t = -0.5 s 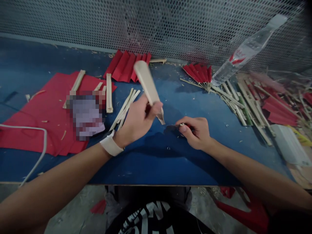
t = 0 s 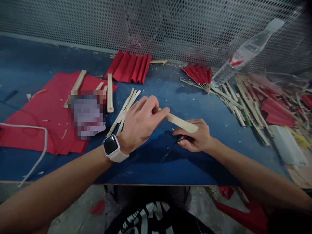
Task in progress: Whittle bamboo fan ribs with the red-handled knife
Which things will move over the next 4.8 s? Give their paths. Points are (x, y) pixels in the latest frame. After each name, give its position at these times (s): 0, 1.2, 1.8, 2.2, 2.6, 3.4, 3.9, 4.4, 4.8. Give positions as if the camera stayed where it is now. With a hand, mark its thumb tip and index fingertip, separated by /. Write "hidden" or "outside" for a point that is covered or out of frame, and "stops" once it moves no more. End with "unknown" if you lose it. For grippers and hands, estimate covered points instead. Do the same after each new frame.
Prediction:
wide tapered bamboo fan rib: (176, 121) (165, 100) (170, 100) (170, 101) (169, 103) (171, 104) (170, 105) (165, 107) (172, 107)
red-handled knife: (178, 138) (188, 108) (178, 115) (175, 116) (176, 115) (174, 116) (174, 115) (176, 111) (172, 116)
left hand: (163, 111)/(165, 111) (170, 107)/(162, 113) (172, 114)/(169, 115) (171, 114)/(166, 122) (169, 114)/(164, 120) (168, 116)/(166, 121) (168, 115)/(164, 122) (168, 111)/(163, 120) (175, 117)/(171, 114)
right hand: (177, 143)/(173, 137) (189, 110)/(183, 118) (175, 115)/(185, 125) (173, 117)/(184, 127) (173, 116)/(183, 128) (173, 117)/(183, 129) (172, 116)/(182, 129) (175, 111)/(183, 125) (171, 119)/(172, 124)

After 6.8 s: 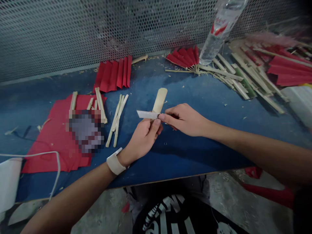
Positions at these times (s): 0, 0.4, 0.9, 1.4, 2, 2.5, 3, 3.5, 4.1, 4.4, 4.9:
wide tapered bamboo fan rib: (157, 108) (157, 108) (155, 110) (152, 108) (152, 111) (154, 105) (155, 101) (156, 104) stops
red-handled knife: (159, 116) (159, 114) (162, 105) (158, 117) (156, 125) (160, 112) (160, 113) (159, 116) (160, 119) (159, 118) (158, 117)
left hand: (162, 117)/(158, 133) (161, 115)/(155, 132) (159, 112)/(155, 129) (157, 108)/(156, 121) (149, 108)/(151, 123) (156, 110)/(158, 113) (164, 115)/(159, 122) (163, 117)/(153, 134) (165, 117)/(158, 123) (164, 117)/(158, 122) (162, 116)/(157, 124)
right hand: (155, 116)/(172, 126) (155, 113)/(171, 125) (160, 104)/(173, 120) (156, 116)/(173, 125) (153, 125)/(172, 130) (156, 113)/(170, 125) (156, 115)/(170, 126) (155, 117)/(174, 125) stops

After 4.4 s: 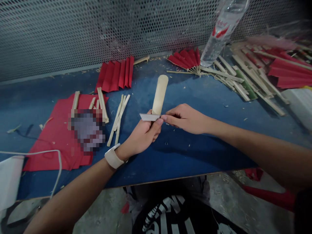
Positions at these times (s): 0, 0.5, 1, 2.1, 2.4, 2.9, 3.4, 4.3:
left hand: (166, 117)/(159, 122) (163, 116)/(159, 124) (170, 120)/(157, 132) (165, 118)/(162, 123) (165, 116)/(158, 126) (169, 122)/(162, 125) (165, 118)/(161, 126) (165, 120)/(160, 126)
right hand: (157, 118)/(174, 126) (157, 117)/(175, 125) (158, 118)/(176, 126) (158, 117)/(174, 124) (158, 111)/(172, 122) (160, 119)/(175, 126) (159, 118)/(172, 126) (159, 120)/(174, 128)

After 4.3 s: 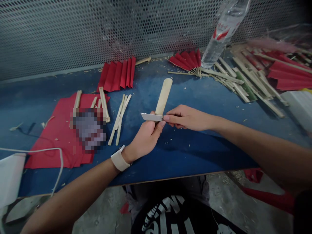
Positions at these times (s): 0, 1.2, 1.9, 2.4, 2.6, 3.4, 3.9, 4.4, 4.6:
wide tapered bamboo fan rib: (161, 105) (161, 103) (159, 103) (158, 104) (158, 104) (156, 104) (160, 103) (157, 102) (155, 101)
left hand: (166, 120)/(161, 126) (165, 119)/(163, 125) (166, 120)/(161, 122) (167, 119)/(162, 122) (167, 119)/(162, 122) (165, 114)/(155, 128) (164, 116)/(158, 118) (155, 111)/(159, 117) (158, 112)/(159, 113)
right hand: (160, 120)/(174, 127) (158, 117)/(171, 127) (158, 119)/(171, 128) (159, 120)/(171, 129) (159, 119)/(170, 128) (159, 113)/(172, 125) (157, 116)/(172, 126) (160, 111)/(168, 124) (160, 113)/(171, 124)

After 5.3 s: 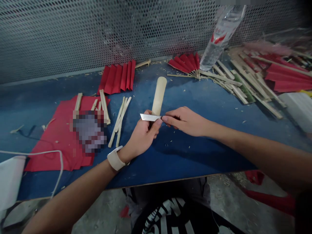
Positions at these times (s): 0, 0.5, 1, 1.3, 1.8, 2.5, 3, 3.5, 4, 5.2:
left hand: (165, 118)/(156, 122) (168, 120)/(154, 123) (166, 118)/(155, 123) (165, 117)/(155, 123) (164, 117)/(156, 126) (164, 118)/(158, 118) (158, 116)/(159, 109) (164, 120)/(156, 121) (169, 118)/(158, 125) (165, 120)/(158, 124)

